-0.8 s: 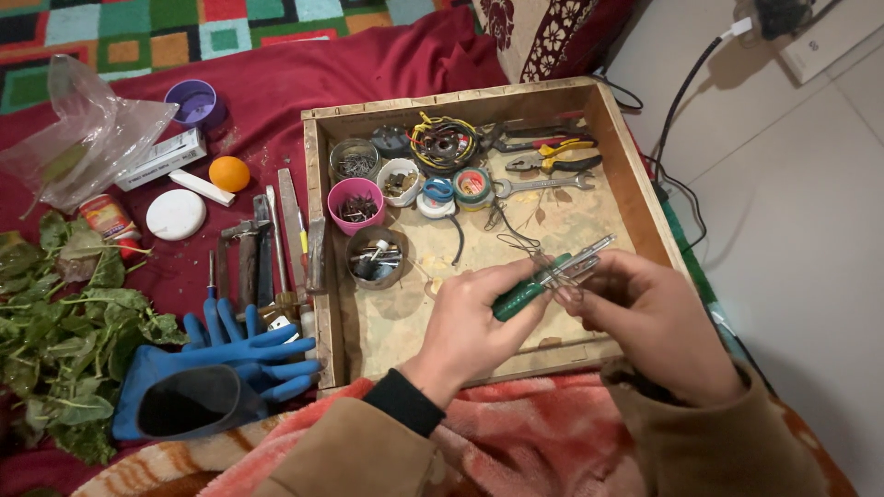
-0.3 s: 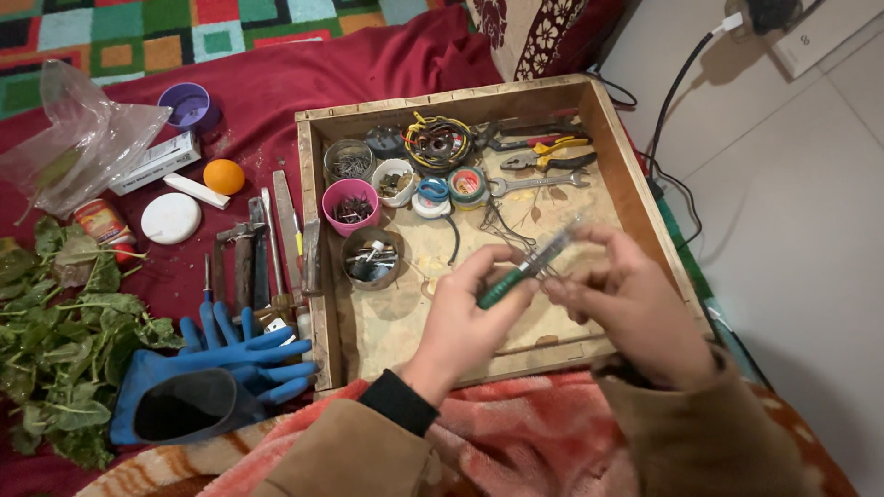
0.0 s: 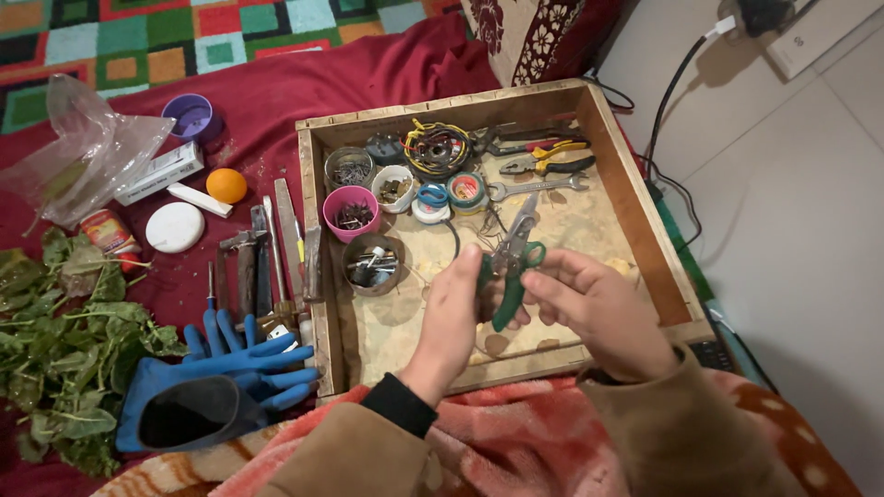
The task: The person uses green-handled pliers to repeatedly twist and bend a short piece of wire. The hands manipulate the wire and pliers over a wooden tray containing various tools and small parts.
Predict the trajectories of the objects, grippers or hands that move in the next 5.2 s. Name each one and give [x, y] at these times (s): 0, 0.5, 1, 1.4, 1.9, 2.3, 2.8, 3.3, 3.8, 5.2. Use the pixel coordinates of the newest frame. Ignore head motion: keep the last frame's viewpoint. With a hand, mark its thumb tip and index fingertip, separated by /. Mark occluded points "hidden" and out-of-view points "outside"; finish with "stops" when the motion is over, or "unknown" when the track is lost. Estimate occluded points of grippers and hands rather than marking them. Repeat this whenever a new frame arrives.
green-handled pliers: [510, 261] [519, 256] [508, 258] [505, 265] [507, 263] [504, 255] [506, 253] [512, 263] [513, 275] [508, 288]
thin tangled piece of wire: hidden hidden hidden hidden [471, 257] [473, 255] [482, 251] [491, 247] [497, 254] [497, 263]
left hand: [478, 249]/[517, 269] [489, 254]/[512, 282] [489, 278]/[498, 249] [511, 278]/[499, 267] [478, 259]/[503, 275] [479, 261]/[500, 272] [472, 246]/[490, 224] [490, 254]/[509, 248] [491, 284]/[510, 257] [478, 265]/[528, 318]
right hand: [532, 276]/[519, 263] [530, 274]/[518, 274] [526, 283]/[511, 285] [518, 292]/[502, 291] [524, 284]/[506, 287] [520, 274]/[524, 281] [520, 276]/[527, 293] [525, 280]/[534, 293] [528, 295]/[540, 307] [550, 308]/[559, 306]

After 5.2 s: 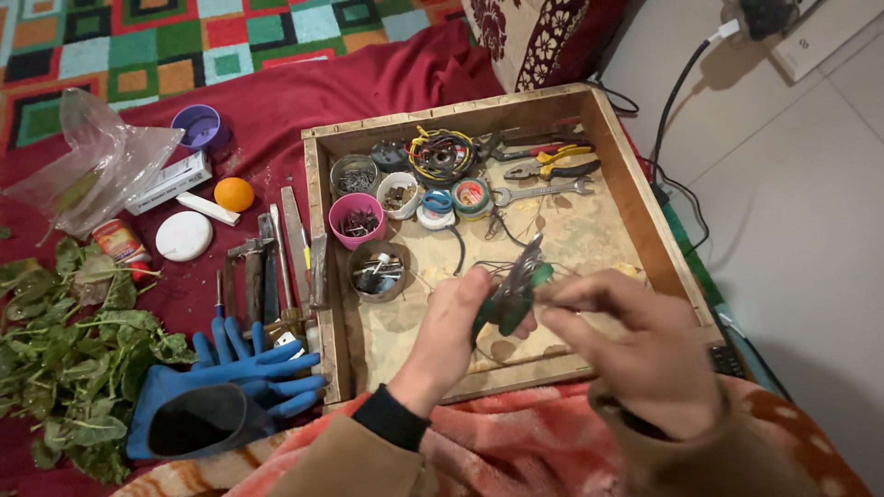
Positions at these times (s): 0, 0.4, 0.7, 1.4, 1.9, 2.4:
green-handled pliers: [511, 293] [536, 334] [543, 326] [504, 261] [529, 271] [517, 226]
thin tangled piece of wire: [500, 268] [523, 308] [540, 315] [525, 267] [516, 234] [509, 206]
left hand: [480, 271]/[531, 323] [509, 327]/[540, 346] [525, 334]/[537, 325] [493, 269]/[500, 287] [537, 282]/[496, 268] [480, 245]/[475, 232]
right hand: [553, 313]/[563, 311] [587, 315]/[533, 300] [586, 327]/[562, 317] [527, 305]/[517, 275] [543, 301]/[547, 236] [539, 276]/[522, 257]

